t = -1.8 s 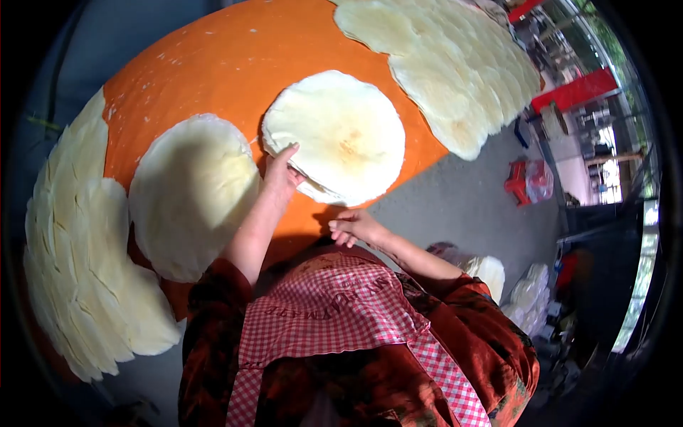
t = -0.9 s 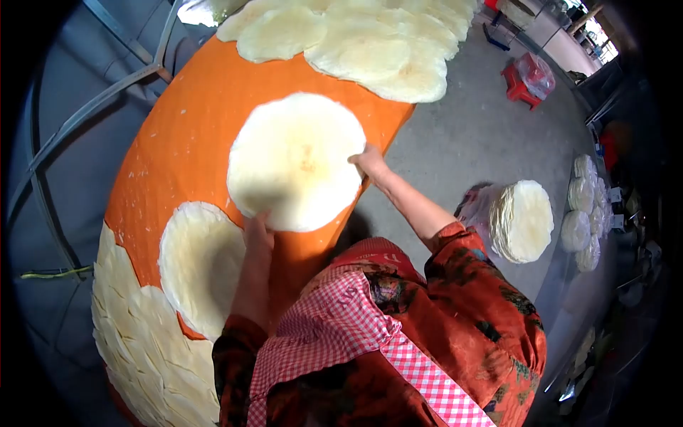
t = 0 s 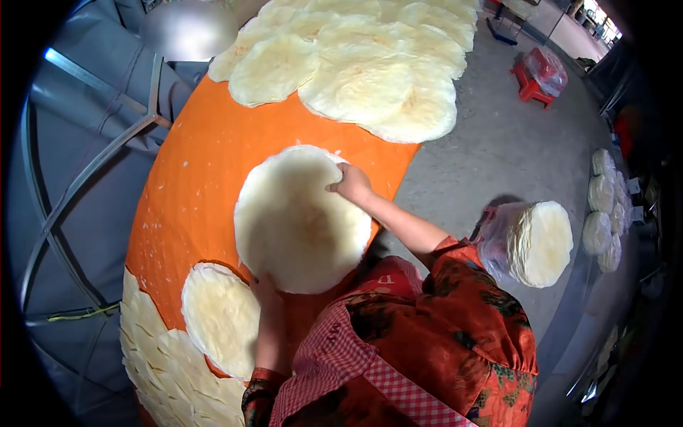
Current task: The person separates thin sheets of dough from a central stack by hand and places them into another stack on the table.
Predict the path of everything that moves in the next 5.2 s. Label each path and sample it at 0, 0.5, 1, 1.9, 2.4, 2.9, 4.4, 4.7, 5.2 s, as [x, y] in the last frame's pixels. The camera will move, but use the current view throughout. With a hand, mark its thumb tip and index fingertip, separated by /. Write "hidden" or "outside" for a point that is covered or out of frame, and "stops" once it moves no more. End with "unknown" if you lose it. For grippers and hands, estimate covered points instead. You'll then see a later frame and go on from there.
thin round dough sheets: [302, 219] [304, 212] [299, 219] [276, 254] stops
thin round dough sheets: [223, 318] [223, 318] [223, 318] [223, 318] [223, 318] [196, 321] [222, 321] stops
left hand: [266, 272]/[261, 266] [267, 269]/[266, 263] [266, 273]/[260, 262] [276, 334]/[273, 326] [243, 382]/[241, 376] [245, 383]/[238, 381] [233, 377]/[235, 377] [231, 378]/[227, 380] [230, 373]/[227, 372]
right hand: [329, 187]/[336, 172] [333, 173]/[342, 153] [329, 178]/[335, 154] [278, 249]/[270, 230] [271, 369]/[245, 361] [186, 347]/[185, 344] [245, 365]/[243, 363] stops

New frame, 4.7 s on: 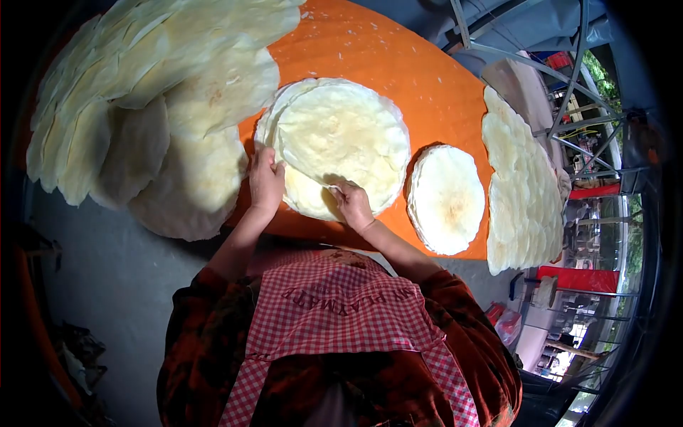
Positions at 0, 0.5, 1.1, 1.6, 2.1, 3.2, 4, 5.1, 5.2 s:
thin round dough sheets: [341, 137] [342, 136] [342, 130] [434, 57] [356, 132] [374, 139] [370, 170] [436, 182] [488, 192]
left hand: [282, 165]/[275, 160] [284, 162]/[280, 156] [304, 187]/[294, 172] [309, 195]/[300, 174] [292, 176]/[279, 166] [298, 160]/[304, 149] [297, 155]/[286, 149] [326, 142]/[324, 134] [379, 146]/[383, 134]
right hand: [334, 190]/[334, 187] [332, 189]/[330, 184] [361, 141]/[362, 142] [487, 46]/[488, 47] [350, 177]/[347, 168] [437, 124]/[434, 124] [408, 187]/[400, 180] [447, 180]/[452, 168] [490, 190]/[493, 181]

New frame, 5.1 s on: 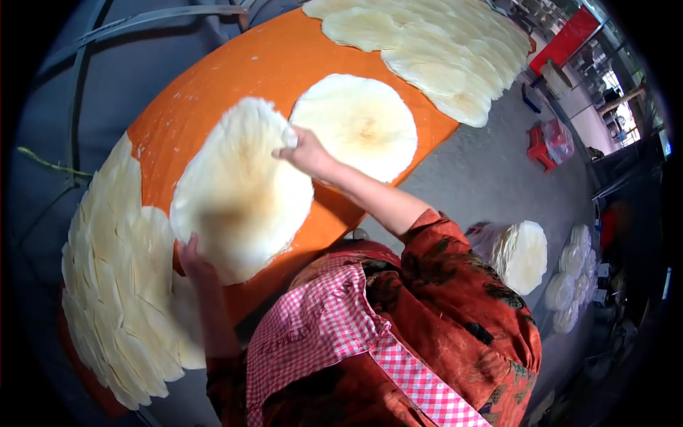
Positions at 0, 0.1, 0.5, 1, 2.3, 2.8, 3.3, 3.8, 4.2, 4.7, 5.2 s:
thin round dough sheets: [243, 190] [271, 144] [373, 112] [373, 94] [226, 214] stops
thin round dough sheets: hidden hidden [236, 197] [236, 197] [224, 207] [220, 213] [218, 215] [167, 199] [220, 216] [221, 221] [208, 209]
left hand: [196, 236]/[194, 231] [205, 210]/[200, 199] [297, 145]/[283, 138] [312, 152]/[296, 145] [206, 257]/[206, 252] [212, 275]/[206, 273] [212, 273]/[212, 272] [204, 288]/[197, 285] [208, 284]/[208, 280] [226, 280]/[221, 269] [228, 275]/[220, 264]
right hand: [278, 153]/[275, 137] [311, 112]/[310, 98] [403, 110]/[402, 103] [406, 119]/[414, 101] [239, 251]/[223, 239] [232, 247]/[220, 243] [223, 269]/[212, 256] [184, 213]/[176, 214] [234, 251]/[226, 246] [233, 266]/[221, 256] [216, 230]/[209, 221]

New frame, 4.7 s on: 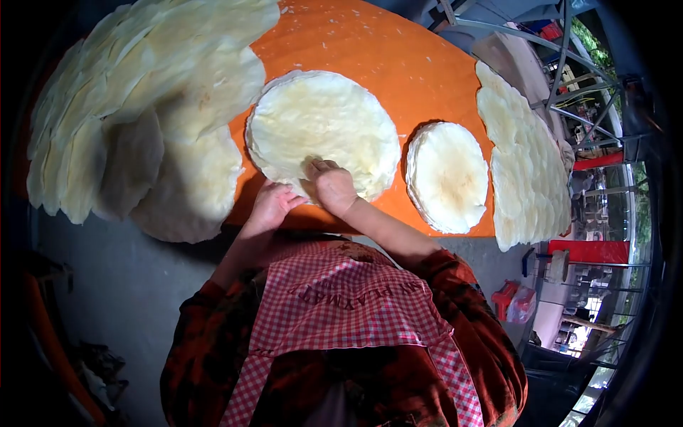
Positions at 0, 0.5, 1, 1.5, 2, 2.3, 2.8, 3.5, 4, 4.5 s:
thin round dough sheets: [322, 137] [322, 117] [328, 106] [380, 46] [323, 127] [322, 136] [314, 101] [322, 137] [322, 132] [319, 143]
left hand: [288, 186]/[289, 172] [296, 184]/[288, 166] [272, 160]/[257, 152] [302, 186]/[304, 168] [268, 180]/[262, 180] [271, 177]/[272, 176] [271, 151]/[274, 144] [257, 164]/[249, 153] [280, 154]/[273, 146] [270, 171]/[270, 165]
right hand: [311, 182]/[309, 164] [332, 142]/[331, 130] [364, 102]/[360, 98] [417, 17]/[423, 22] [332, 158]/[328, 147] [317, 180]/[313, 162] [333, 130]/[339, 125] [290, 202]/[301, 160] [363, 183]/[361, 191] [359, 145]/[354, 147]

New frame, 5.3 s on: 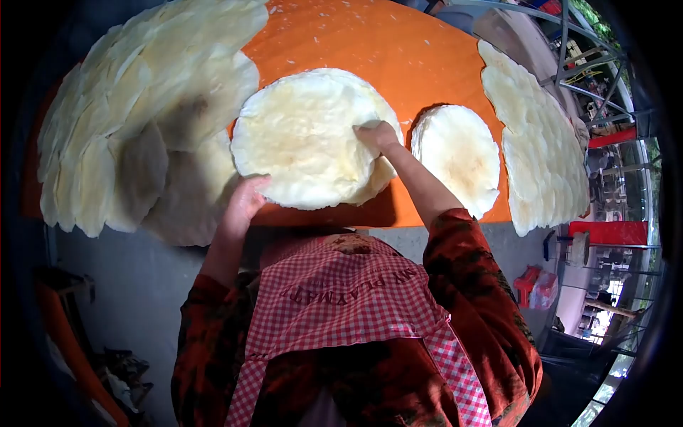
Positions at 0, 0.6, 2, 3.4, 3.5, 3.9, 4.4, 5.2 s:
thin round dough sheets: [312, 139] [323, 69] [325, 131] [327, 127] [329, 127] [333, 128] [339, 132] [460, 162]
left hand: [267, 175]/[267, 168] [244, 140]/[249, 135] [256, 154]/[277, 145] [273, 156]/[279, 152] [283, 158]/[281, 151] [287, 152]/[286, 145] [267, 158]/[281, 153] [430, 166]/[426, 156]
right hand: [355, 130]/[376, 125] [377, 57]/[376, 53] [312, 192]/[314, 155] [314, 179]/[309, 157] [311, 181]/[308, 159] [386, 175]/[360, 185] [405, 146]/[413, 119] [498, 194]/[499, 183]

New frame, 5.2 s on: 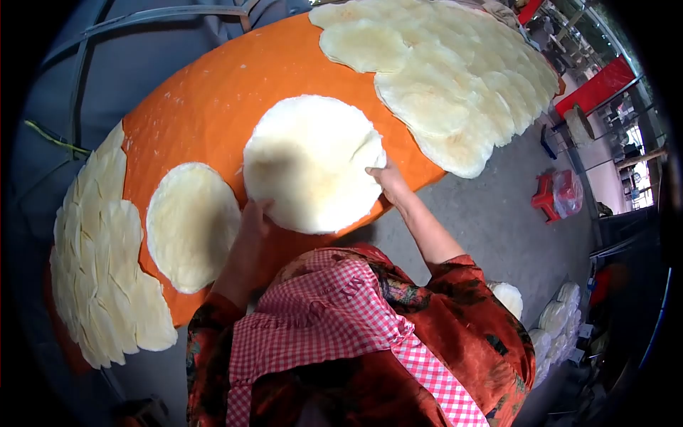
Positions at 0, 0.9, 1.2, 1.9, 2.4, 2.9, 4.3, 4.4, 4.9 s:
thin round dough sheets: [193, 226] [193, 226] [193, 226] [189, 226] [190, 226] [181, 192] [191, 224] [193, 223] [142, 142]
left hand: [270, 199]/[268, 189] [245, 243]/[237, 233] [176, 292]/[174, 294] [178, 288]/[181, 277] [184, 290]/[182, 275] [198, 279]/[196, 272] [187, 283]/[183, 272] [193, 280]/[188, 271] [199, 275]/[197, 270]
right hand: [367, 170]/[368, 152] [322, 181]/[332, 158] [198, 283]/[186, 268] [191, 282]/[190, 273] [195, 285]/[187, 273] [152, 200]/[157, 199] [199, 280]/[193, 269] [200, 279]/[192, 266] [107, 146]/[105, 140]

